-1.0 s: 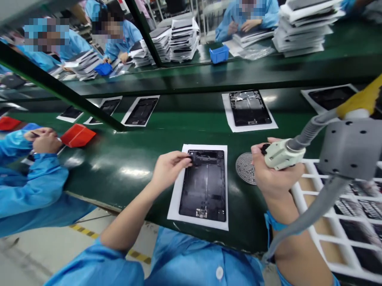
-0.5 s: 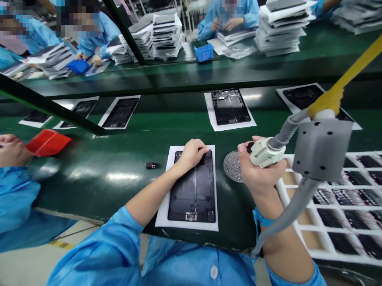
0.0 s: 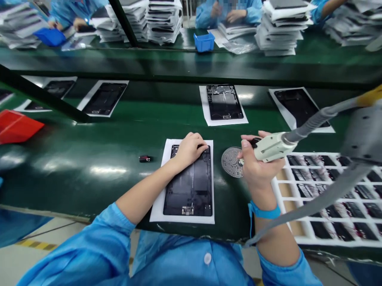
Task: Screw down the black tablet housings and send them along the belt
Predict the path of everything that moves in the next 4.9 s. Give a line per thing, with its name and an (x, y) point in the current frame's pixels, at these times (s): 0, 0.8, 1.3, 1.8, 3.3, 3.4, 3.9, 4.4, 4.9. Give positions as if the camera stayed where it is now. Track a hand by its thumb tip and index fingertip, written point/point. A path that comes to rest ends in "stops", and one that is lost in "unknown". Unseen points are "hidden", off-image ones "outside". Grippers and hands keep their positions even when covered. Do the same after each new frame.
pale green electric screwdriver: (273, 147) (265, 142) (263, 140) (237, 125) (237, 126) (237, 126) (235, 125) (233, 125) (229, 125)
left hand: (206, 146)/(206, 149) (209, 144)/(208, 149) (210, 144)/(209, 148) (212, 145)/(211, 146) (214, 152)/(213, 153) (214, 153)/(213, 153) (214, 153)/(213, 154) (209, 144)/(212, 146) (210, 145)/(212, 148)
right hand: (243, 141)/(255, 137) (237, 137)/(251, 134) (238, 136)/(253, 134) (214, 122)/(227, 119) (212, 122)/(227, 117) (211, 121)/(227, 116) (209, 121)/(226, 117) (209, 122)/(225, 118) (206, 122)/(222, 119)

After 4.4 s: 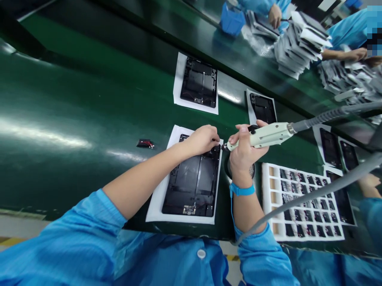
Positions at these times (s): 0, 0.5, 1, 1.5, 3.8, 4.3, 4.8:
pale green electric screwdriver: (267, 135) (263, 134) (288, 147) (283, 154) hidden hidden (279, 177)
black tablet housing on white sheet: (192, 177) (192, 177) (192, 177) (192, 177) (197, 178) outside (73, 6)
black tablet housing on white sheet: (199, 83) (199, 83) (199, 83) (199, 83) (199, 83) (199, 83) (158, 46)
left hand: (216, 142)/(218, 144) (216, 142)/(216, 146) (216, 143)/(214, 146) (217, 143)/(215, 146) (172, 193)/(168, 173) (57, 4)/outside (127, 71)/(120, 65)
right hand: (244, 124)/(255, 123) (241, 123)/(251, 123) (260, 133)/(272, 132) (258, 142)/(269, 142) unknown

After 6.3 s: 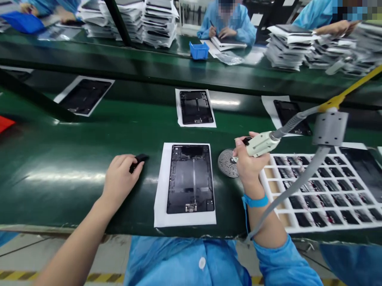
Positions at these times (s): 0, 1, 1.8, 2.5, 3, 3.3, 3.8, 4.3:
pale green electric screwdriver: (261, 145) (257, 146) (256, 147) (254, 147) (255, 146) (255, 147) (264, 148) (268, 152)
small black component with red wires: (139, 160) (143, 158) (143, 165) (140, 163) (137, 164) (127, 165) (135, 168) hidden
left hand: (143, 162)/(138, 164) (145, 159)/(144, 158) (146, 165)/(147, 162) (142, 164)/(143, 159) (140, 166)/(141, 164) (133, 164)/(131, 163) (153, 165)/(153, 160) (191, 138)/(188, 134)
right hand: (237, 140)/(249, 136) (233, 142)/(243, 139) (231, 143)/(242, 139) (231, 142)/(241, 138) (232, 142)/(242, 138) (232, 143)/(242, 138) (237, 143)/(249, 138) (239, 146)/(251, 141)

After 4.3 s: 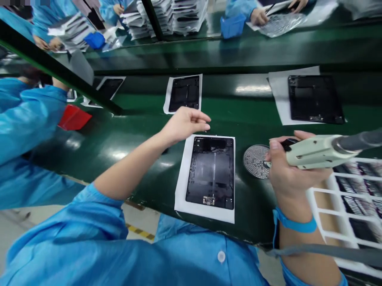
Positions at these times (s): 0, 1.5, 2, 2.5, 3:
pale green electric screwdriver: (316, 152) (259, 111) (308, 125) (295, 134) (291, 131)
left hand: (211, 129)/(209, 125) (231, 138)/(229, 140) stops
right hand: (270, 141)/(289, 135) (231, 111)/(244, 106) (262, 119)/(283, 113) (261, 127)/(281, 123) (259, 126)/(280, 121)

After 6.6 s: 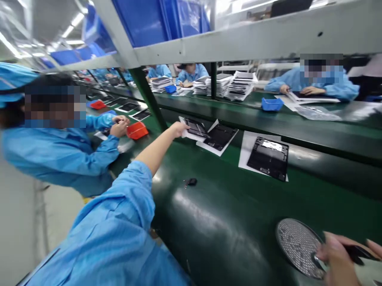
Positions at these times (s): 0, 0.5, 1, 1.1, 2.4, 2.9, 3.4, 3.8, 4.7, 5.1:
pale green electric screwdriver: hidden hidden outside outside (361, 243) (359, 243) (330, 192) (314, 189) (372, 240) (356, 235)
black tablet housing on white sheet: (196, 128) (234, 188) (236, 229) stops
left hand: (199, 125)/(194, 125) (213, 204)/(216, 197) (212, 229)/(213, 221) (206, 216)/(206, 211) (264, 194)/(264, 198) (264, 196)/(262, 199) (267, 199)/(265, 199) stops

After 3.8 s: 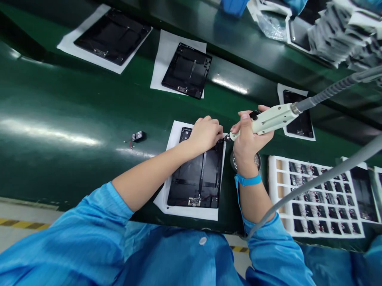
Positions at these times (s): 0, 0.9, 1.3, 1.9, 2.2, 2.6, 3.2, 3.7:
pale green electric screwdriver: (272, 119) (303, 151) (291, 150) (307, 121) (270, 114) (265, 115) (264, 115) (278, 115)
right hand: (246, 111)/(256, 110) (273, 134)/(288, 132) (261, 136)/(276, 135) (269, 113)/(290, 106) (242, 107)/(257, 102) (239, 108)/(253, 102) (238, 109)/(253, 103) (248, 107)/(264, 100)

